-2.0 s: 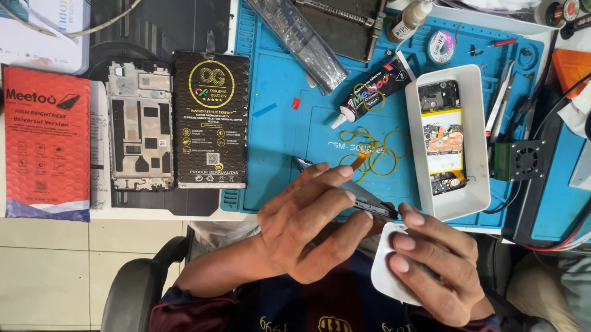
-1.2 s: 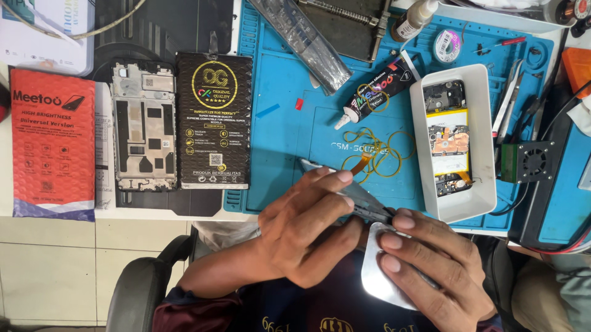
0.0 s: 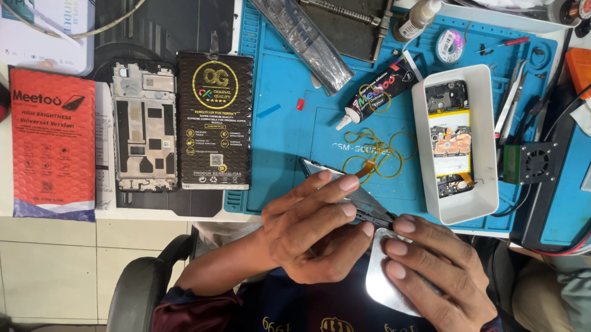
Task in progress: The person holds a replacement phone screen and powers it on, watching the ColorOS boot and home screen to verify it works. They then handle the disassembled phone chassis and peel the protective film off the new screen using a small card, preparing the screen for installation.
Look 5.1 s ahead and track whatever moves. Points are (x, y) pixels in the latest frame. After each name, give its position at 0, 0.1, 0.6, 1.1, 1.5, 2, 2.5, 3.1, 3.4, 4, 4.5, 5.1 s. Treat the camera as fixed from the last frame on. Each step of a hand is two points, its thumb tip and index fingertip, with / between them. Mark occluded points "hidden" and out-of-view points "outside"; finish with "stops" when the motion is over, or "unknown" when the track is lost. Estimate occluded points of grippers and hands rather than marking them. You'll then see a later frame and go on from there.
left hand: (361, 212)/(370, 230) (362, 212)/(370, 230) (365, 212)/(374, 230) (362, 210)/(375, 231) (358, 215)/(372, 235) (356, 219)/(370, 239) (356, 218)/(370, 237) (358, 221)/(368, 235) (358, 223)/(367, 233) (360, 225)/(367, 233) (359, 223)/(366, 228) (359, 215)/(369, 219)
right hand: (380, 270)/(393, 259) (380, 270)/(394, 259) (379, 269)/(396, 261) (381, 267)/(398, 258) (375, 266)/(399, 257) (376, 272)/(397, 264) (378, 273)/(391, 261) (374, 270)/(381, 257) (377, 274)/(379, 257) (379, 277)/(377, 255) (372, 272)/(377, 253) (379, 266)/(381, 250)

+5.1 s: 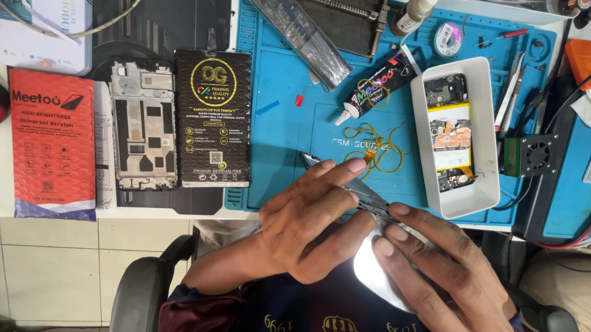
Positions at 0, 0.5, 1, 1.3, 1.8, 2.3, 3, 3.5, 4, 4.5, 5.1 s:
thin silver metal pry card: (382, 267) (382, 269) (385, 271) (386, 269) (386, 271) (385, 272) (381, 275) (404, 275) (429, 264) (484, 254) (493, 237)
left hand: (359, 208)/(369, 211) (356, 207)/(366, 213) (370, 218)/(353, 219) (360, 218)/(361, 220) (357, 209)/(366, 221) (359, 212)/(364, 221) (358, 218)/(362, 224) (364, 221)/(363, 216) (377, 225)/(365, 211) (382, 223)/(362, 215) (393, 232)/(360, 217)
right hand: (380, 259)/(381, 241) (380, 275)/(375, 244) (382, 273)/(376, 242) (380, 266)/(377, 240) (379, 268)/(375, 241) (378, 268)/(375, 242) (374, 271)/(374, 247) (383, 267)/(386, 237) (405, 236)/(406, 222) (448, 232)/(458, 224) (451, 220)/(468, 203)

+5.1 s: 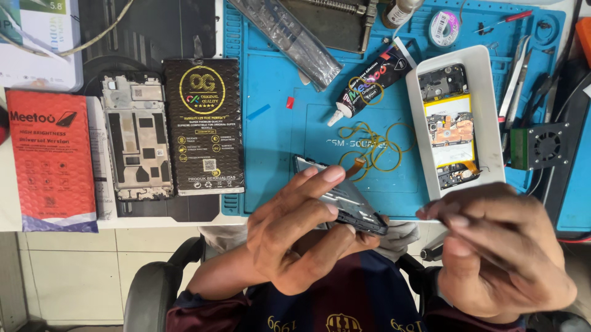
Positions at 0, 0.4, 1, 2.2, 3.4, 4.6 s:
thin silver metal pry card: (480, 246) (464, 206) hidden hidden hidden hidden
white plastic disassembly card with orange and blue logo: hidden hidden hidden outside (561, 81) (469, 252)
left hand: (382, 239)/(344, 226) (382, 236)/(343, 226) (382, 236)/(346, 223) (386, 233)/(348, 217) (389, 220)/(354, 211) (388, 223)/(352, 212)
right hand: (437, 228)/(455, 210) (449, 196)/(491, 193) outside outside (535, 130)/(585, 83) (428, 227)/(465, 217)

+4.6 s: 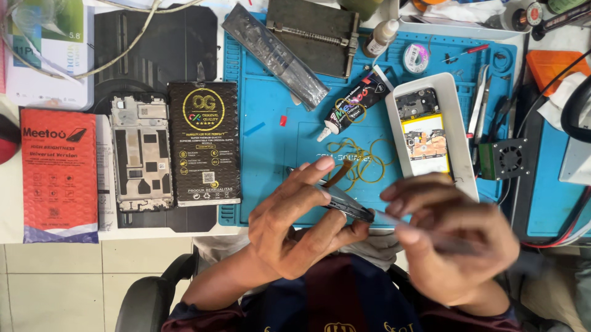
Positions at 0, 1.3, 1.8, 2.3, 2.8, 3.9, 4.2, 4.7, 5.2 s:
phone screen assembly with orange flex cable: (336, 198) (330, 199) (331, 201) (330, 200) (333, 201) (334, 194) (337, 194) (341, 191) (343, 187)
white plastic disassembly card with orange and blue logo: (434, 240) (367, 276) (372, 281) (373, 277) (397, 279) (414, 263) (420, 248) (421, 234) (421, 218)
left hand: (369, 222)/(338, 210) (339, 225)/(334, 225) (344, 227)/(336, 227) (340, 226)/(335, 227) (358, 231)/(336, 223) (370, 226)/(337, 211) (370, 223)/(339, 209) (373, 225)/(350, 202) (359, 233)/(350, 196)
right hand: (401, 221)/(430, 211) (362, 262)/(379, 257) (375, 262)/(391, 257) (373, 264)/(381, 255) (381, 265)/(398, 261) (373, 251)/(409, 240) (373, 226)/(407, 224) (374, 219)/(395, 210) (378, 204)/(394, 201)

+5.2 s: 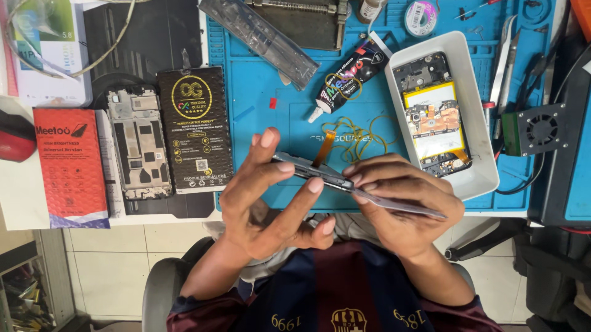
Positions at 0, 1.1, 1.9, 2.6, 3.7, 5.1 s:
phone screen assembly with orange flex cable: (312, 172) (310, 176) (307, 178) (304, 182) (291, 190) (317, 189)
white plastic disassembly card with orange and blue logo: (399, 204) (388, 203) (382, 199) (379, 200) (367, 240) (397, 246)
left hand: (331, 220)/(317, 181) (334, 220)/(310, 189) (342, 210)/(305, 193) (339, 214)/(299, 200) (333, 211)/(305, 212) (375, 203)/(321, 247)
right hand: (353, 189)/(369, 185) (347, 195)/(362, 187) (340, 198)/(357, 183) (341, 203)/(359, 187) (315, 223)/(349, 217) (342, 210)/(378, 222)

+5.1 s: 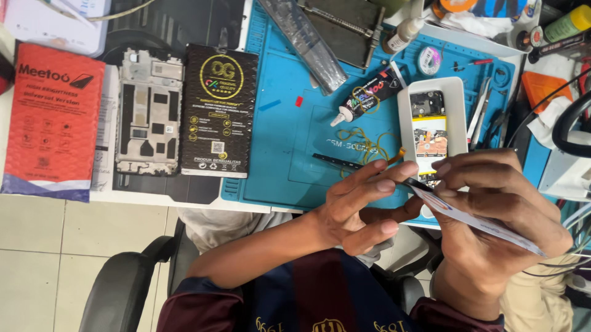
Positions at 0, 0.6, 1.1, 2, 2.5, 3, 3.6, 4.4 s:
phone screen assembly with orange flex cable: (383, 175) (412, 175) (409, 176) (418, 190) (371, 193) (367, 186) (389, 215) (389, 219)
white plastic disassembly card with orange and blue logo: (476, 221) (527, 221) (523, 233) (494, 202) (467, 108) (466, 115) (477, 169) (477, 198)
left hand: (415, 198)/(396, 223) (426, 189)/(421, 183) (425, 188)/(436, 178) (404, 225)/(419, 185) (324, 184)/(401, 164) (353, 190)/(355, 122) (393, 219)/(424, 180) (401, 214)/(429, 185)
right hand: (422, 191)/(452, 203) (468, 193)/(496, 204) (475, 200)/(504, 204) (486, 258)/(484, 142) (445, 150)/(448, 95) (454, 151)/(496, 67) (487, 158)/(489, 138) (476, 209)/(473, 190)

